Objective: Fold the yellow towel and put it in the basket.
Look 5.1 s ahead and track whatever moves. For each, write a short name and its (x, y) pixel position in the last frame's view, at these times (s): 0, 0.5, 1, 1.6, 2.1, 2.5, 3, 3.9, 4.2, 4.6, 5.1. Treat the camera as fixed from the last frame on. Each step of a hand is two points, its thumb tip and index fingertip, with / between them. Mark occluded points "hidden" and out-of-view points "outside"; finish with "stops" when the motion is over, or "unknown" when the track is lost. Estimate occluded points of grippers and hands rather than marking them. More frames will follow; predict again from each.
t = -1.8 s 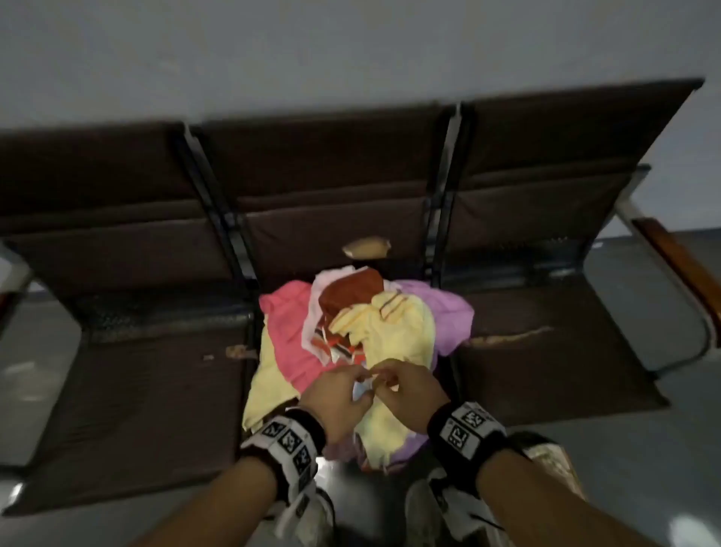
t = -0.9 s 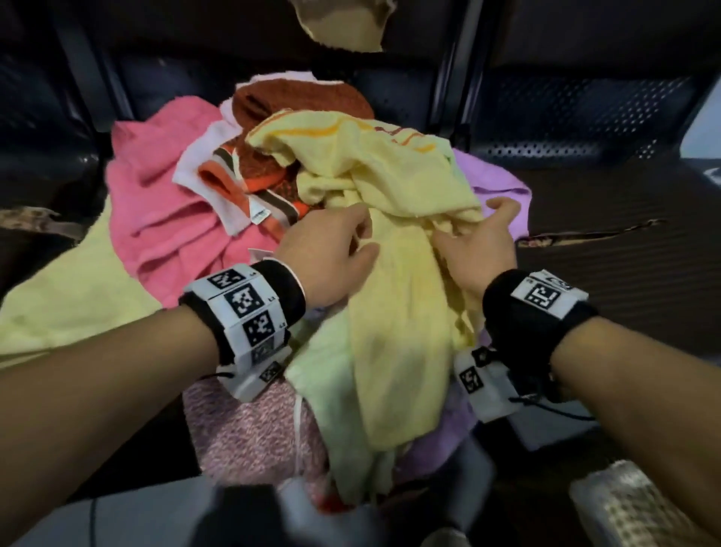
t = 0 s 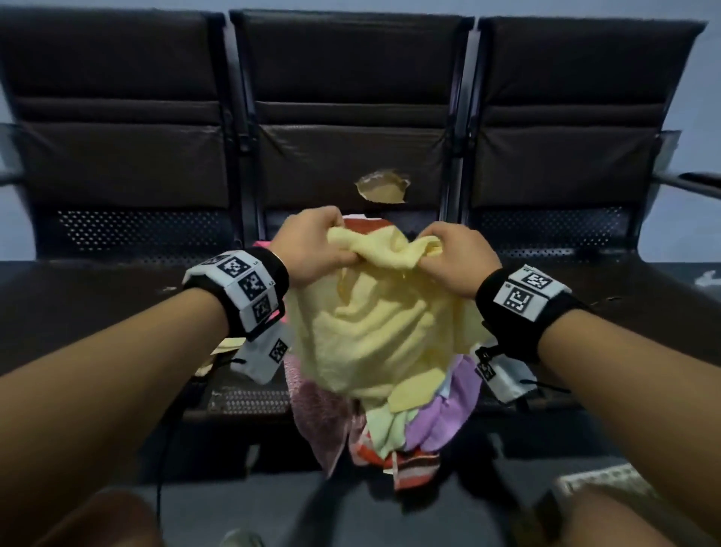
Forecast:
yellow striped towel: (377, 314) (365, 365) (352, 347) (360, 331) (347, 330) (358, 331) (370, 316) (382, 323) (379, 324) (362, 311) (349, 261)
left hand: (357, 255)/(337, 245) (369, 303)/(368, 297) (333, 266)/(314, 282) (358, 237)/(360, 239) (301, 248)/(298, 250) (281, 244)/(296, 240) (291, 244)/(299, 245) (311, 289)/(294, 274) (274, 254)/(276, 260) (283, 233)/(270, 235) (255, 135)/(262, 166)
right hand: (412, 258)/(412, 250) (379, 261)/(383, 271) (394, 270)/(380, 258) (363, 267)/(371, 282) (337, 260)/(365, 287) (370, 306)/(394, 317) (389, 290)/(399, 287) (434, 272)/(446, 289) (420, 294)/(436, 303) (425, 244)/(445, 241) (427, 159)/(425, 182)

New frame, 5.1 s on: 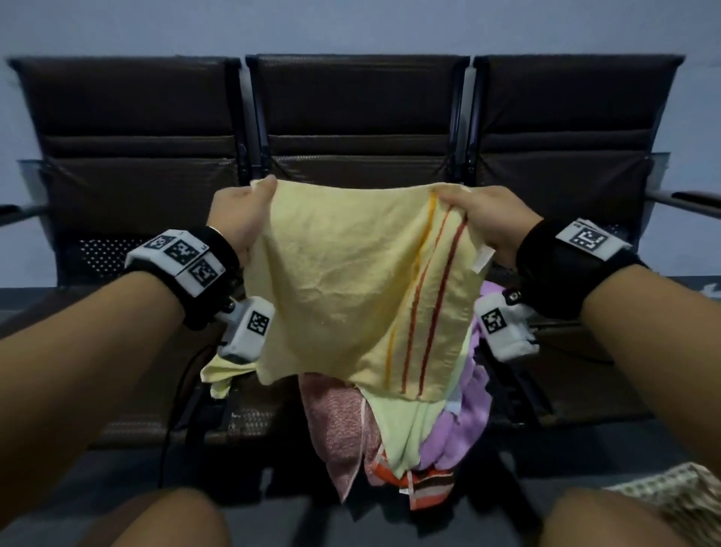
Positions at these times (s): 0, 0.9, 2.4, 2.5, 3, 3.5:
yellow striped towel: (363, 284) (405, 314) (419, 332) stops
left hand: (279, 174)/(284, 201) (385, 232)/(380, 233) (403, 293)/(395, 302) (401, 287)/(392, 297) (390, 348)/(404, 321) (393, 315)/(393, 316)
right hand: (434, 192)/(433, 212) (416, 219)/(398, 220) (453, 307)/(454, 313) (449, 298)/(453, 309) (434, 354)/(436, 339) (467, 331)/(464, 340)

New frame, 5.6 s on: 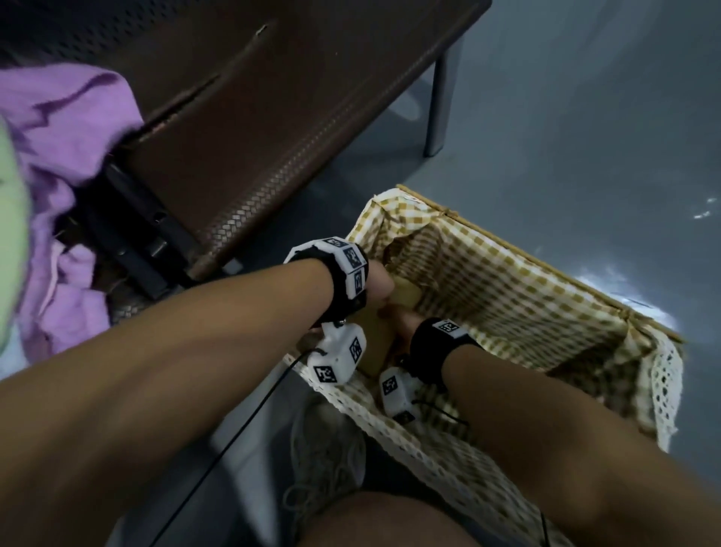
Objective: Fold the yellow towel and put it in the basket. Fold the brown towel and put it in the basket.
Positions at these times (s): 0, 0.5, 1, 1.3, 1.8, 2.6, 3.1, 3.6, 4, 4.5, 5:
yellow striped towel: (389, 316) (367, 318) stops
left hand: (384, 291)/(377, 292) (279, 221)/(284, 221) outside outside outside unknown

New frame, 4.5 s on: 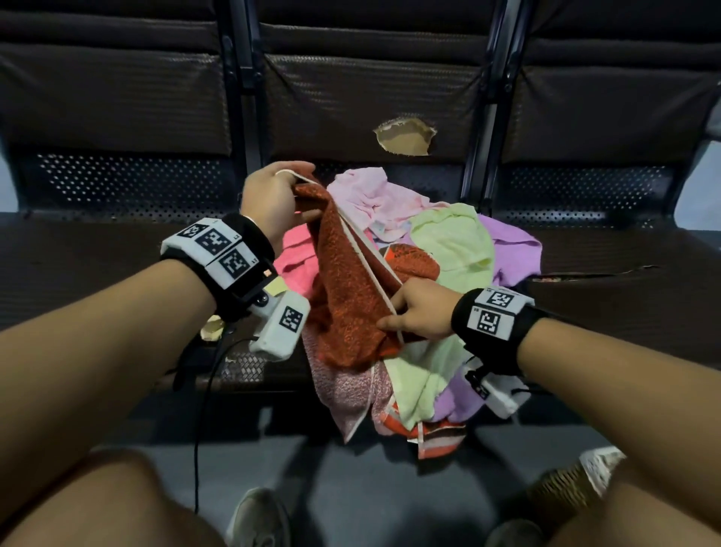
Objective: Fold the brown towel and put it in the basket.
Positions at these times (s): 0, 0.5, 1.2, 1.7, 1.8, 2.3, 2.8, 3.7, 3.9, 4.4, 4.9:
brown towel with orange stripes: (351, 288) (374, 236) (394, 171) (409, 192) (412, 198) (446, 215) (464, 224) (441, 292) (428, 283) (419, 271) (419, 263)
left hand: (292, 185)/(314, 170) (252, 143)/(267, 169) (301, 72)/(309, 51) (337, 46)/(331, 72) (326, 39)/(325, 70) (469, 116)/(473, 131) (459, 135)/(451, 139) (395, 308)/(399, 305) (401, 270)/(398, 280) (396, 243)/(384, 256) (408, 260)/(400, 236)
right hand: (378, 322)/(404, 330) (451, 213)/(459, 227) (554, 99)/(541, 97) (509, 90)/(516, 134) (508, 90)/(508, 128) (454, 108)/(444, 125) (508, 169)/(505, 170) (471, 309)/(461, 301) (455, 270)/(457, 274) (448, 258)/(457, 236) (439, 303)/(428, 268)

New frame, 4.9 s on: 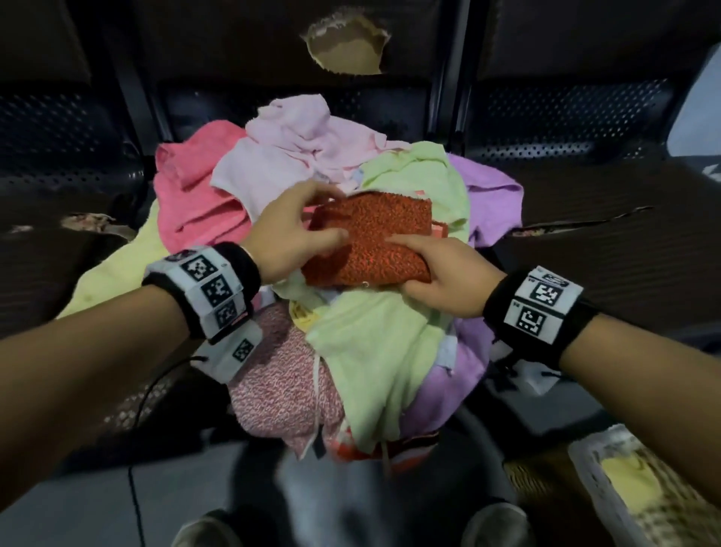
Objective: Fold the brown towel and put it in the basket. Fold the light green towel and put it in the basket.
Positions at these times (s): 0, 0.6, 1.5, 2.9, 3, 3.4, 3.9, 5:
brown towel with orange stripes: (370, 240) (381, 272) (527, 215) outside outside outside hidden hidden
light green towel: (381, 327) (381, 327) (381, 327) (381, 327) (381, 327) (381, 327) (381, 327) (339, 257)
left hand: (355, 236)/(345, 198) (334, 220)/(319, 216) (466, 149)/(450, 156) unknown
right hand: (402, 285)/(386, 238) (417, 250)/(424, 246) (493, 206)/(471, 192) (680, 538)/(669, 537) (700, 529)/(690, 546) (694, 364)/(697, 379) (427, 292)/(421, 255) (394, 259)/(384, 244)

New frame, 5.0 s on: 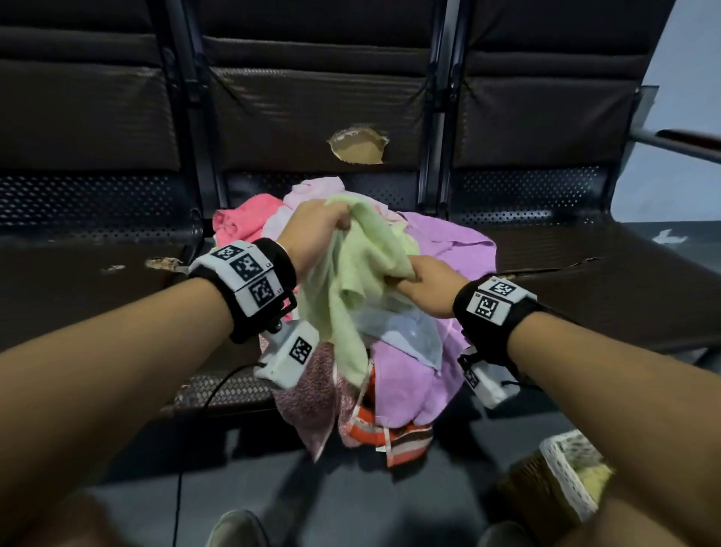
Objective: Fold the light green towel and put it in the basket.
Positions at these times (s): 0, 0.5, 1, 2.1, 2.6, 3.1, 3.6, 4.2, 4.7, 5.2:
light green towel: (355, 276) (356, 306) (350, 315) (352, 300) (334, 306) (336, 300) (343, 293) (344, 260) (354, 269) (370, 255)
left hand: (347, 221)/(348, 225) (351, 260)/(353, 254) (366, 236)/(360, 251) (290, 232)/(316, 214) (285, 220)/(299, 206) (292, 225)/(299, 217) (264, 203)/(284, 200) (244, 163)/(271, 184) (282, 212)/(289, 198) (299, 167)/(286, 162)
right hand: (391, 282)/(384, 273) (381, 251)/(392, 234) (374, 263)/(383, 271) (383, 253)/(398, 254) (375, 295)/(352, 290) (393, 307)/(374, 310) (386, 283)/(406, 303) (436, 240)/(444, 256) (455, 250)/(438, 239) (453, 176)/(473, 209)

